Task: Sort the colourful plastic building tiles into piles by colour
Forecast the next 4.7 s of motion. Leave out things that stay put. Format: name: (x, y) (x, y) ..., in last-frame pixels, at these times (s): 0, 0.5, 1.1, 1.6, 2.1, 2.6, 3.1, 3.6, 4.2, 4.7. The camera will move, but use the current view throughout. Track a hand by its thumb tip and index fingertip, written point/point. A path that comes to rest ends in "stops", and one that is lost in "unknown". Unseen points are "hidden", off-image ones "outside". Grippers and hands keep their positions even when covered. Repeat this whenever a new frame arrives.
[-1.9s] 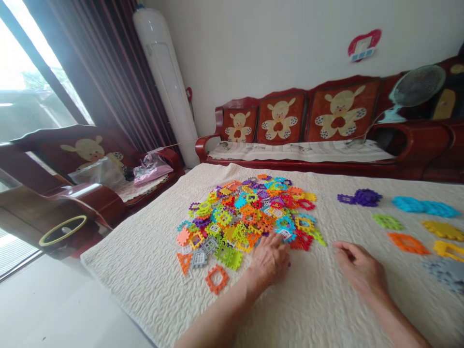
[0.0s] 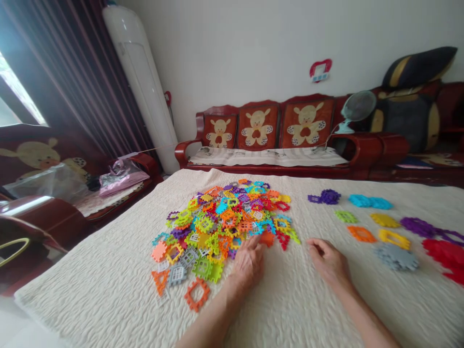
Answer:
left hand: (259, 252)/(268, 251) (266, 250)/(273, 247) (270, 253)/(275, 257) (266, 250)/(274, 252) (258, 244)/(268, 245) (256, 242)/(265, 243) (256, 241)/(266, 240) stops
right hand: (312, 246)/(307, 243) (312, 245)/(307, 243) (313, 246)/(306, 243) (307, 249)/(298, 243) (275, 230)/(265, 221) (275, 233)/(264, 230) (279, 229)/(269, 227) (279, 228)/(270, 221) (280, 217)/(276, 211) (266, 203)/(267, 199)

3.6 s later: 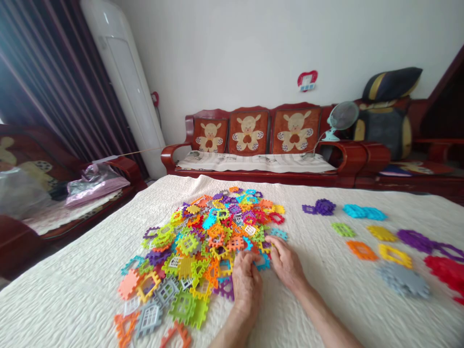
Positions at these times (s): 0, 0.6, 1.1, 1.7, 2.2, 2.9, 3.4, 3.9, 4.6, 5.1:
red square window tile: (262, 218) (262, 218) (263, 215) (304, 250) (305, 253) (417, 261) outside outside outside outside
left hand: (250, 265)/(262, 263) (250, 265)/(262, 262) (250, 266)/(262, 262) (251, 262)/(262, 262) (250, 262)/(259, 261) (248, 261)/(253, 257) unknown
right hand: (275, 247)/(265, 239) (275, 234)/(271, 226) (259, 215)/(260, 211) (317, 256)/(302, 243) (299, 256)/(306, 247) (402, 265)/(417, 257) outside outside (360, 287)/(346, 270) (281, 227)/(281, 219)

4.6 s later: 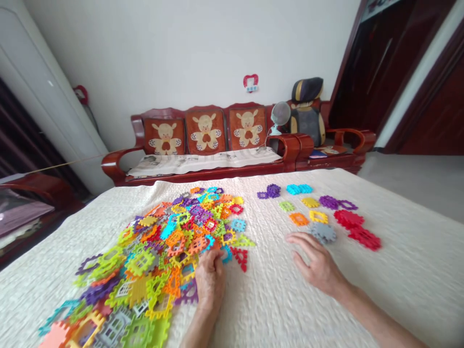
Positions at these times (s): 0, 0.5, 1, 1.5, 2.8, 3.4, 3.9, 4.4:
red open frame tile: (236, 209) (236, 209) (237, 208) (227, 212) (239, 214) (379, 236) (371, 238) (370, 238)
left hand: (215, 259)/(224, 256) (215, 260)/(224, 256) (216, 260)/(224, 256) (214, 258)/(224, 254) (212, 257)/(219, 253) (212, 256)/(211, 249) unknown
right hand: (296, 249)/(286, 238) (240, 216)/(239, 209) (235, 213)/(239, 202) (227, 218)/(230, 206) (238, 221)/(239, 208) (372, 240)/(380, 226) (365, 239)/(372, 226) (363, 241)/(369, 227)

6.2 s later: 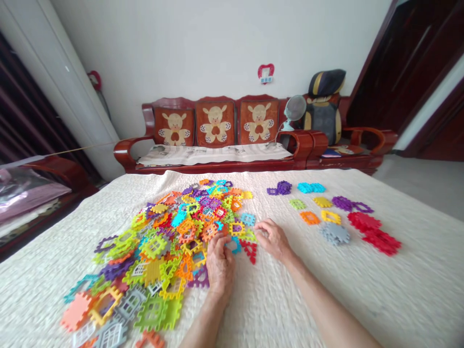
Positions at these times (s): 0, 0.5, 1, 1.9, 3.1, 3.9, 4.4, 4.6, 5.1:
left hand: (223, 249)/(231, 241) (225, 249)/(234, 242) (219, 250)/(210, 232) (220, 248)/(227, 240) (216, 247)/(217, 234) (213, 250)/(222, 244) (214, 245)/(222, 239) (214, 246)/(220, 237) (209, 243)/(212, 231)
right hand: (258, 231)/(254, 229) (251, 236)/(248, 229) (251, 236)/(248, 230) (253, 238)/(248, 235) (238, 241)/(233, 242) (238, 239)/(234, 242) (238, 243)/(233, 243) (238, 245)/(233, 242) (238, 230)/(233, 230)

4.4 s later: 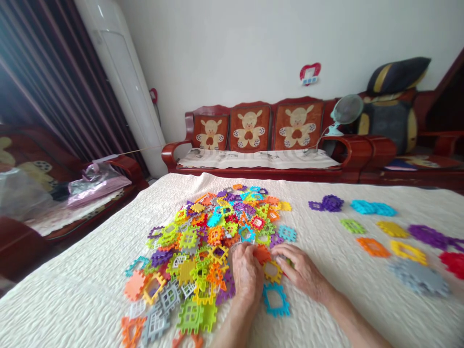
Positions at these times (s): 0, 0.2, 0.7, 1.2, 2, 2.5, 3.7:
purple square window tile: hidden hidden hidden (249, 211) (255, 215) (254, 223) (331, 259)
left hand: (250, 255)/(258, 249) (250, 255)/(256, 247) (245, 251)/(248, 239) (227, 242)/(228, 233) (229, 241)/(230, 233) (234, 237)/(233, 232) (235, 242)/(233, 235)
right hand: (278, 258)/(272, 257) (278, 260)/(271, 256) (277, 244)/(271, 243) (254, 217)/(250, 206) (261, 214)/(257, 214) (259, 222)/(254, 213) (336, 270)/(335, 257)

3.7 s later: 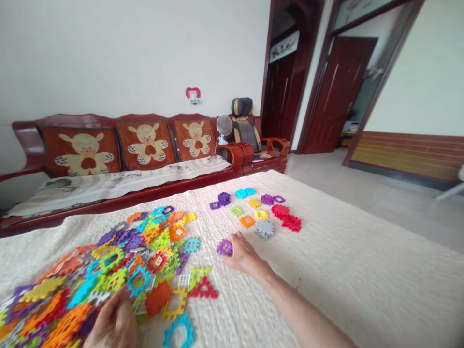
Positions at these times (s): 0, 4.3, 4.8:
purple square window tile: (225, 248) (268, 194) (232, 220)
right hand: (229, 256)/(228, 244) (265, 201)/(267, 193) (233, 230)/(230, 213)

